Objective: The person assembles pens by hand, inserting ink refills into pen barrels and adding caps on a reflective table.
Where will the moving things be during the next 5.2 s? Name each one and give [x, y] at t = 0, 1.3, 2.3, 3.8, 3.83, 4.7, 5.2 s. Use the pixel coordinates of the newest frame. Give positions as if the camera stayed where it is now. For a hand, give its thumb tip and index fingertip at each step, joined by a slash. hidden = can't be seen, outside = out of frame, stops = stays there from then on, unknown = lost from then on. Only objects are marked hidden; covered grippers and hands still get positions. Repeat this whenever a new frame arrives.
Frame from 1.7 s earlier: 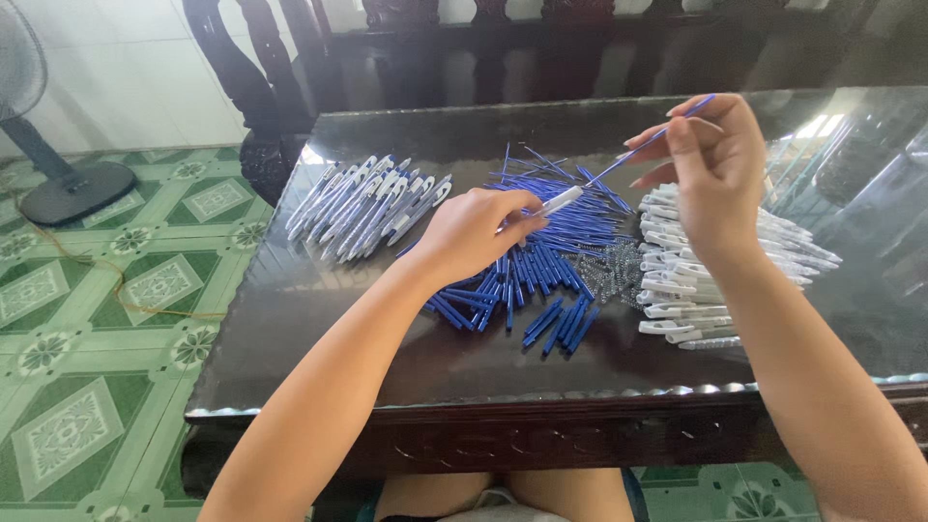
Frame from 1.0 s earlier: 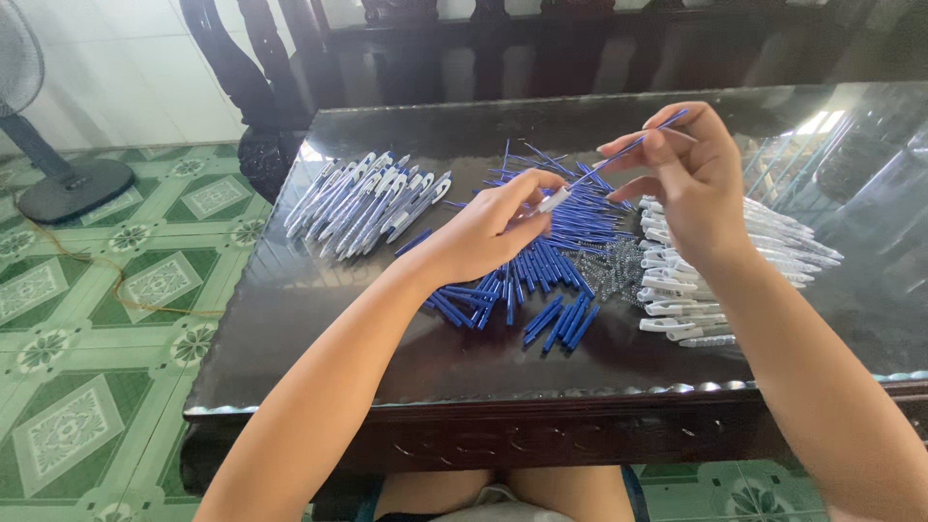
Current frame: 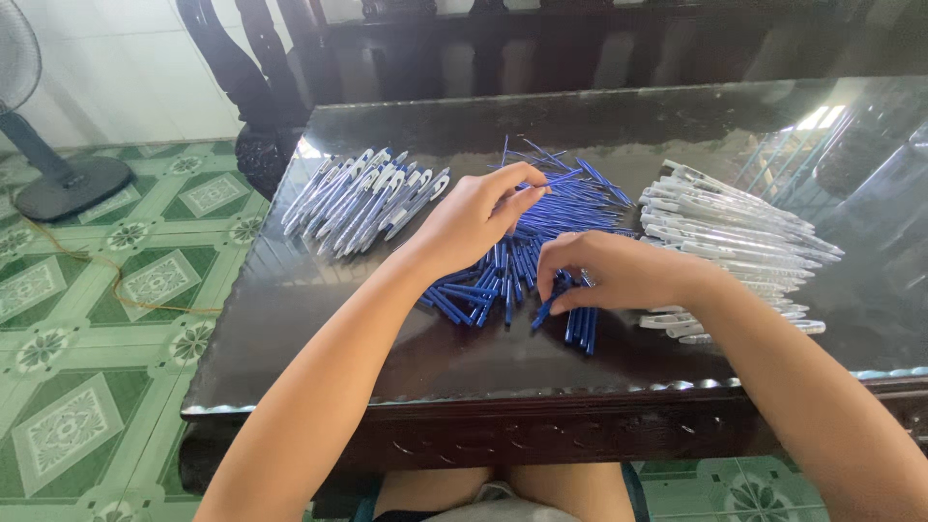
white pen barrel: [528, 190] [525, 181] [538, 204] [545, 203] [546, 201] [323, 161] [313, 170]
blue pen cap tube: [545, 309] [603, 150] [573, 188] hidden hidden hidden hidden
left hand: [532, 197]/[548, 189] [533, 184]/[551, 174] [537, 225]/[558, 173] [530, 202]/[552, 191] [526, 200]/[546, 188] [325, 163]/[327, 154] [324, 164]/[306, 166]
right hand: [548, 314]/[546, 299] [633, 141]/[610, 136] [586, 181]/[578, 183] [573, 189]/[582, 241] [572, 190]/[577, 235] [617, 179]/[622, 188] [638, 180]/[645, 188]

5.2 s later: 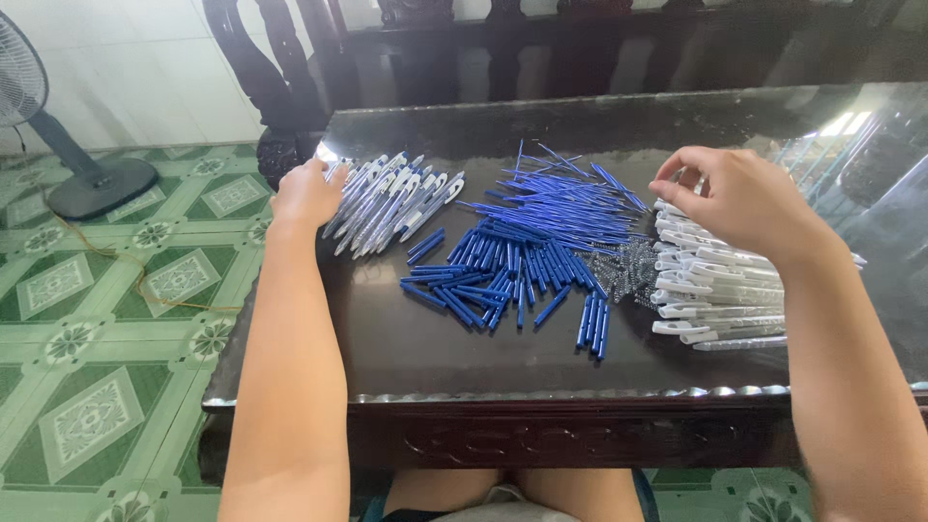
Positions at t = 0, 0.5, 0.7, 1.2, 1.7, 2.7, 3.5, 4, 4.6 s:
white pen barrel: hidden hidden hidden [658, 226] [604, 253] [567, 215] [576, 207] [563, 186] [562, 191]
left hand: [343, 166]/[325, 168] [338, 161]/[319, 168] [334, 152]/[317, 166] [365, 117]/[360, 133] [633, 274]/[628, 212] [573, 234]/[567, 227] [576, 223]/[578, 219] [551, 198]/[580, 157] [566, 200]/[586, 187]
right hand: [653, 185]/[661, 194] [662, 211]/[668, 214] [668, 229]/[678, 230] [651, 225]/[664, 228] [610, 223]/[615, 196] [623, 193]/[617, 183] [604, 198]/[595, 189] [578, 249]/[581, 247] [612, 176]/[622, 167]

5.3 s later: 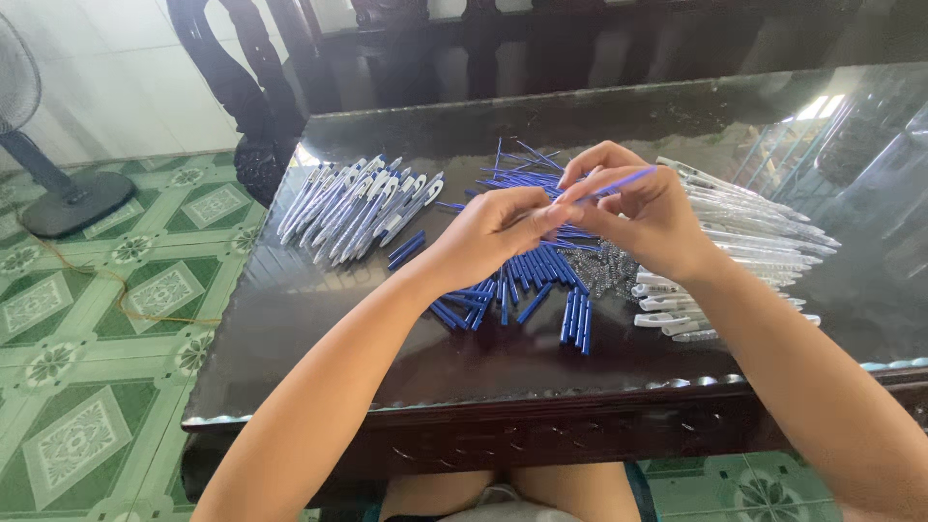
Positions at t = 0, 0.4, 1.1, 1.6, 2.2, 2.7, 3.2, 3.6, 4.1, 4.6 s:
white pen barrel: [545, 212] [532, 185] [522, 202] [516, 210] [527, 213] [527, 223] [483, 241] [369, 137] [321, 169] [296, 174]
blue ink refill: [609, 188] [569, 154] [563, 186] [567, 190] hidden hidden hidden hidden hidden hidden
blue pen cap tube: hidden hidden [605, 183] [612, 178] [575, 204] [558, 215] hidden hidden hidden hidden
left hand: [563, 209]/[551, 235] [532, 176]/[547, 202] [542, 200]/[542, 226] [541, 208]/[551, 213] [543, 219]/[553, 218] [541, 237]/[563, 178] [534, 244]/[582, 178] [385, 134]/[385, 105] [323, 170]/[319, 166] [304, 167]/[292, 164]
right hand: [556, 214]/[557, 201] [545, 254]/[541, 223] [595, 195]/[590, 189] [608, 183]/[605, 181] [568, 221]/[559, 196] [559, 216]/[555, 213] [559, 219]/[568, 243] [579, 188]/[584, 184] [600, 189]/[604, 185] [660, 192]/[656, 191]

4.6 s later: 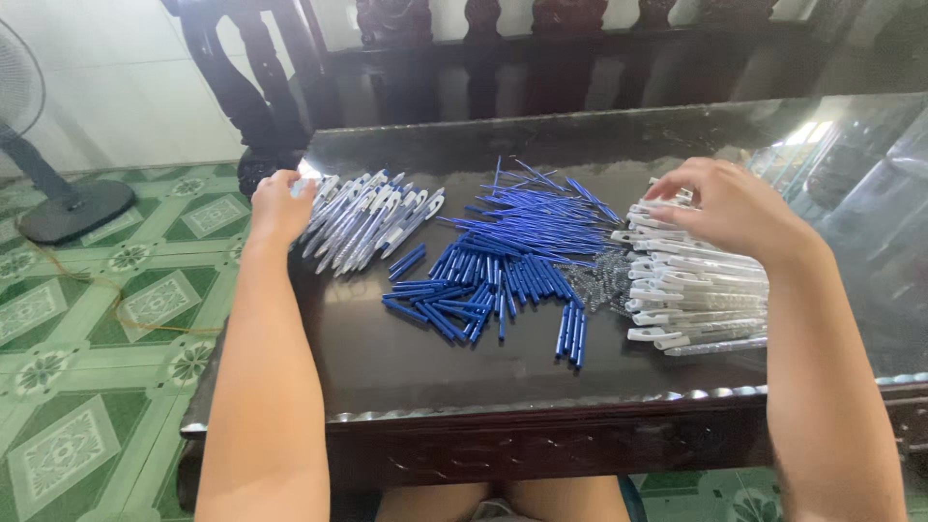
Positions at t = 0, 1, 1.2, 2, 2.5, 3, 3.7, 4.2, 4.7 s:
white pen barrel: hidden [585, 217] [562, 204] [523, 224] [522, 229] [525, 232] [536, 244] [533, 232] [538, 230]
small metal spring: hidden hidden hidden hidden [558, 262] [563, 227] [567, 237] [564, 233] [574, 219]
left hand: [310, 180]/[298, 177] [575, 264]/[577, 210] [565, 241]/[569, 232] [513, 234]/[533, 215] [515, 239]/[531, 225] [548, 255]/[537, 230] [551, 252]/[555, 243] [544, 239]/[541, 238] [553, 237]/[551, 240]
right hand: [654, 211]/[650, 210] [577, 222]/[580, 198] [595, 194]/[588, 171] [565, 275]/[570, 268] [566, 261]/[576, 257] [572, 233]/[567, 230] [567, 242]/[569, 235] [571, 239]/[569, 231] [588, 223]/[585, 219]

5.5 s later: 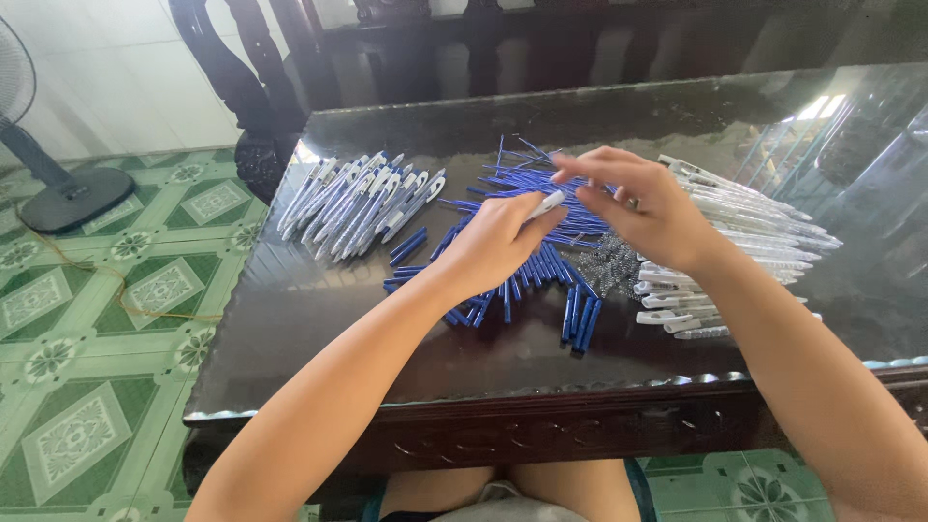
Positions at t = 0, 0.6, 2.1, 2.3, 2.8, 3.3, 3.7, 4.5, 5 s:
white pen barrel: [542, 206] [522, 181] [548, 206] [549, 206] [548, 204] [510, 169] [520, 192] stops
blue ink refill: hidden hidden [630, 150] [620, 162] [616, 170] [545, 138] [563, 169] [576, 172] [573, 170]
blue pen cap tube: hidden hidden hidden hidden hidden [578, 316] [579, 314] [647, 132] [639, 134]
left hand: [557, 214]/[551, 238] [533, 195]/[554, 153] [558, 206]/[579, 183] [562, 210]/[580, 189] [560, 206]/[577, 194] [524, 168]/[533, 167] [536, 190]/[542, 190] [550, 188]/[546, 195] [547, 187]/[542, 194]
right hand: [575, 189]/[551, 166] [585, 223]/[585, 218] [605, 166]/[617, 157] [583, 188]/[596, 175] [576, 197]/[582, 182] [575, 345]/[559, 313] [581, 340]/[571, 330] [667, 119]/[661, 117] [657, 125]/[656, 120]

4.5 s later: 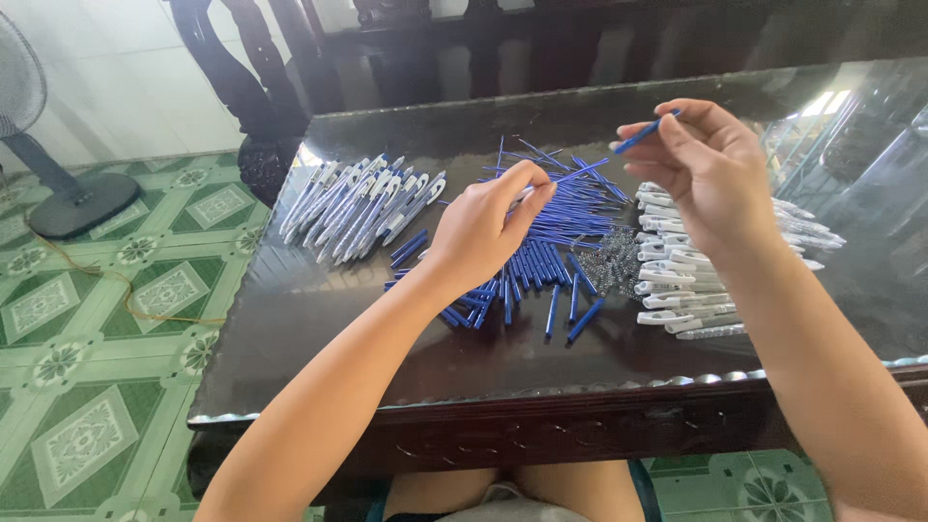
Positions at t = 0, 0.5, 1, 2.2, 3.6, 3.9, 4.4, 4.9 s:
white pen barrel: [522, 194] [519, 193] [516, 190] [524, 213] [552, 198] [405, 96] [320, 174] [293, 171]
blue pen cap tube: [645, 132] [637, 134] [601, 149] [560, 207] hidden [434, 59] hidden hidden
left hand: [548, 189]/[544, 196] [545, 188]/[541, 195] [534, 190]/[539, 191] [549, 228]/[554, 151] [540, 224]/[549, 186] [394, 116]/[401, 114] [307, 181]/[313, 181] [304, 159]/[294, 167]
right hand: [665, 119]/[658, 117] [655, 125]/[654, 120] [620, 140]/[608, 130] [568, 204]/[566, 202] [592, 169]/[600, 229] [606, 163]/[615, 197] [657, 141]/[674, 170] [670, 188]/[672, 181]

